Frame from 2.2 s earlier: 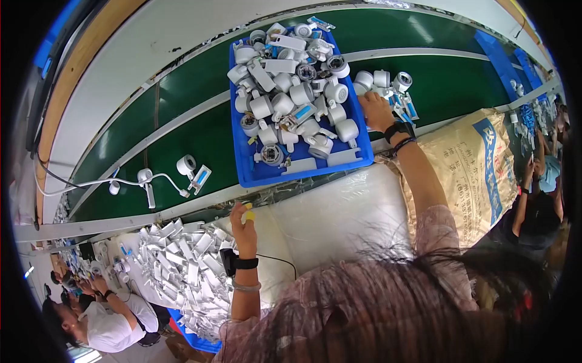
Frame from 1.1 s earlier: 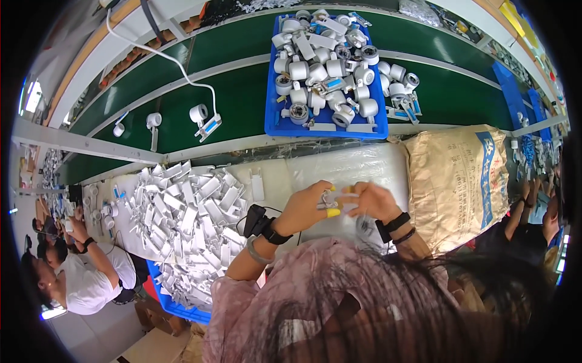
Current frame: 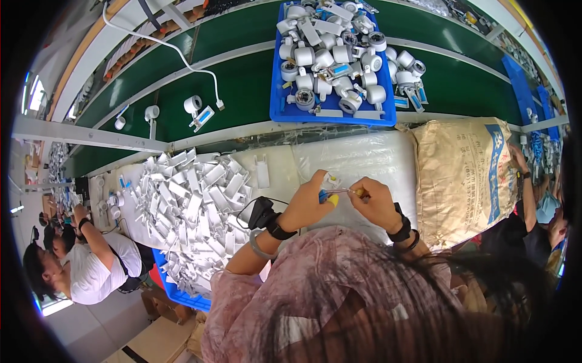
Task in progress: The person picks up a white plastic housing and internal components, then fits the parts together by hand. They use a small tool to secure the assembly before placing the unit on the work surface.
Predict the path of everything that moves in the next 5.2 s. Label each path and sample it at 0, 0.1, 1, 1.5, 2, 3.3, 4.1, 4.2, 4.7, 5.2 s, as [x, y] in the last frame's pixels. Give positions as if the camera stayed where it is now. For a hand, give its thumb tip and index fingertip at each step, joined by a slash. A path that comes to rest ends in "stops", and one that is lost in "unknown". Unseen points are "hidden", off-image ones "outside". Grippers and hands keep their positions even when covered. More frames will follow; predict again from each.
white plastic housing assembly: [333, 188] [333, 184] [351, 182] [351, 183] [351, 184] [206, 91] stops
white plastic housing assembly: hidden hidden hidden hidden [403, 83] [407, 84] [416, 103] [418, 102] [354, 158] [352, 181]
left hand: [330, 194]/[329, 180] [332, 191]/[333, 180] [339, 201]/[347, 183] [339, 201]/[347, 189] [343, 197]/[350, 187] [272, 161]/[276, 147] [341, 185]/[347, 179] [343, 185]/[348, 180] [353, 164]/[355, 152] [342, 180]/[350, 167]
right hand: [349, 197]/[351, 193] [352, 193]/[354, 188] [353, 196]/[356, 191] [355, 195]/[356, 191] [355, 196]/[356, 193] [405, 86]/[403, 90] [424, 99]/[421, 100] [429, 99]/[425, 98] [373, 171]/[369, 171] [352, 205]/[347, 203]

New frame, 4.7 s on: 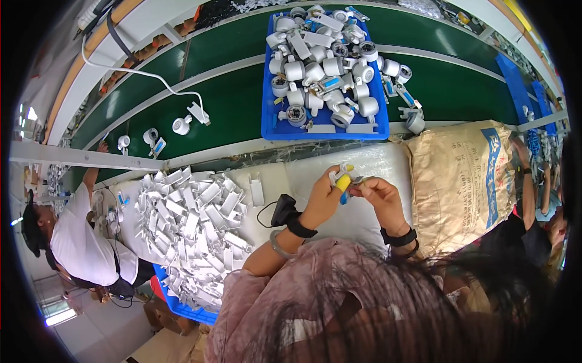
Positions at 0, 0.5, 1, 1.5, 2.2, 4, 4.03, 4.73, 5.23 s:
white plastic housing assembly: [344, 181] [342, 206] [339, 210] [340, 204] [348, 203] [350, 204] [350, 204] [217, 133] [196, 140]
white plastic housing assembly: [414, 120] [414, 120] [414, 120] [414, 120] [414, 120] [414, 120] [414, 120] [403, 120] [399, 119]
left hand: [345, 181]/[347, 168] [334, 200]/[341, 185] [331, 202]/[333, 196] [329, 203]/[336, 189] [336, 214]/[346, 199] [340, 214]/[345, 203] [338, 214]/[344, 203] [208, 139]/[201, 132] [316, 178]/[311, 151]
right hand: [365, 188]/[361, 188] [345, 222]/[340, 220] [344, 228]/[338, 224] [353, 204]/[353, 201] [351, 210]/[352, 207] [347, 214]/[350, 207] [345, 213]/[348, 205] [395, 109]/[397, 106] [405, 120]/[403, 132]

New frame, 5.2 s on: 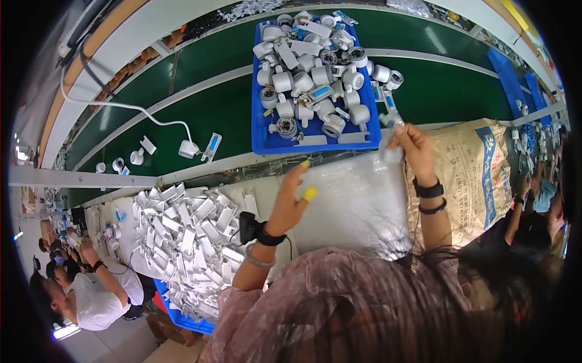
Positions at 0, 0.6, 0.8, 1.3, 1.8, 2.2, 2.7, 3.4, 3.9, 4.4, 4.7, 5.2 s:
white plastic housing assembly: [393, 130] [323, 244] [327, 239] [330, 214] [339, 216] [342, 217] [342, 217] [337, 219] [217, 158] [196, 159] stops
white plastic housing assembly: [393, 86] [393, 86] [393, 86] [393, 86] [393, 86] [393, 86] [393, 86] [393, 86] [390, 99] [392, 98] [396, 105] [355, 234]
left hand: [310, 191]/[304, 165] [331, 255]/[337, 228] [338, 248]/[335, 224] [321, 214]/[331, 202] [329, 228]/[339, 212] [331, 230]/[340, 213] [337, 228]/[342, 211] [327, 225]/[335, 220] [206, 159]/[207, 151] [231, 178]/[227, 164] [274, 183]/[270, 166] [338, 227]/[355, 211]
right hand: [399, 128]/[397, 141] [358, 240]/[353, 244] [349, 250]/[348, 245] [350, 217]/[351, 211] [345, 224]/[347, 221] [345, 224]/[345, 221] [346, 224]/[347, 220] [340, 227]/[340, 223] [386, 117]/[388, 113] [388, 96]/[390, 100] [409, 105]/[406, 111] [372, 214]/[367, 220]

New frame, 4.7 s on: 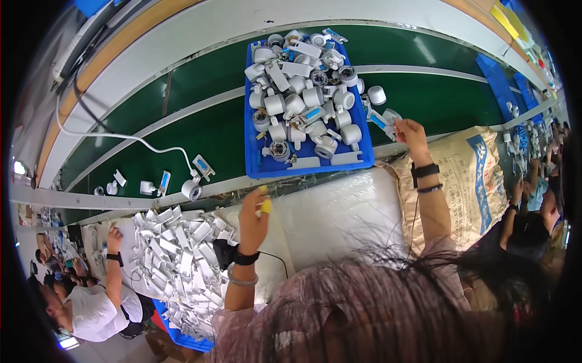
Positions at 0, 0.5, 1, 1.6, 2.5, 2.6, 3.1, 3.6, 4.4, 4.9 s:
white plastic housing assembly: [386, 123] [350, 264] [329, 278] [323, 262] [337, 249] stops
left hand: [267, 207]/[263, 190] [333, 247]/[348, 231] [333, 260]/[335, 239] [331, 252]/[324, 224] [326, 250]/[336, 235] [327, 253]/[339, 238] [327, 256]/[340, 245] [332, 257]/[341, 245] [333, 259]/[340, 243] [336, 255]/[342, 249]
right hand: [398, 120]/[395, 127] [366, 233]/[361, 239] [348, 257]/[346, 261] [346, 265]/[346, 262] [343, 250]/[345, 247] [343, 250]/[344, 246] [342, 250]/[344, 248] [345, 248]/[344, 247] [342, 257]/[342, 254] [342, 256]/[344, 255]

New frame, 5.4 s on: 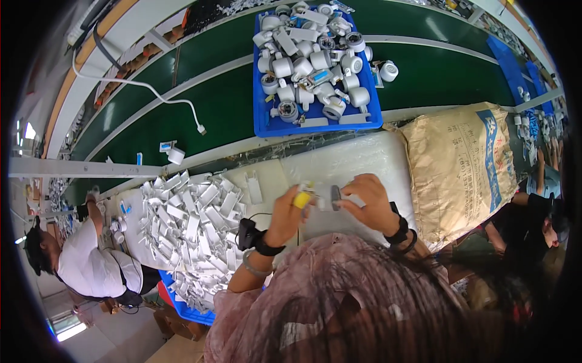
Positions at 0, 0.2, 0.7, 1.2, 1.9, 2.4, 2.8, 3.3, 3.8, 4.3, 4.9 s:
white plastic housing assembly: [321, 196] [250, 163] [184, 143] stops
white plastic housing assembly: [386, 73] [386, 73] [383, 74] [398, 95] [336, 209] [345, 226] [342, 202] [341, 199] [343, 202] stops
left hand: [300, 195]/[308, 188] [234, 162]/[234, 151] [235, 163]/[226, 149] [273, 177]/[272, 164] [340, 218]/[341, 189] [345, 229]/[348, 204] [334, 200]/[344, 192] [336, 213]/[343, 196] [337, 216]/[344, 198] [336, 216]/[344, 197] [341, 213]/[344, 195]
right hand: [349, 194]/[352, 189] [387, 129]/[388, 126] [383, 67]/[381, 60] [402, 85]/[402, 81] [356, 199]/[357, 194] [358, 231]/[357, 229] [360, 202]/[362, 198] [352, 207]/[351, 206] stops

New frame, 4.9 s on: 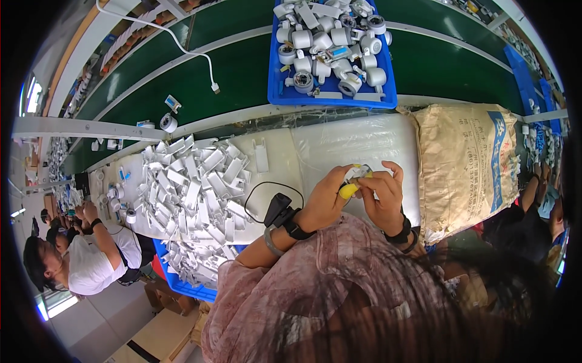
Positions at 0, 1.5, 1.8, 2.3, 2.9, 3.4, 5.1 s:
white plastic housing assembly: [358, 173] [264, 130] [201, 79] stops
white plastic housing assembly: [388, 37] [388, 37] [388, 37] [398, 56] [371, 162] [348, 188] [350, 176]
left hand: [350, 185]/[354, 168] [248, 130]/[260, 127] [220, 119]/[209, 110] [273, 152]/[276, 140] [365, 172]/[362, 141] [345, 192]/[341, 159] [338, 192]/[350, 174]
right hand: [362, 184]/[362, 180] [388, 116]/[392, 107] [390, 66]/[394, 62] [403, 61]/[404, 61] [388, 154]/[379, 149] [365, 186]/[358, 175] [356, 188]/[357, 186]

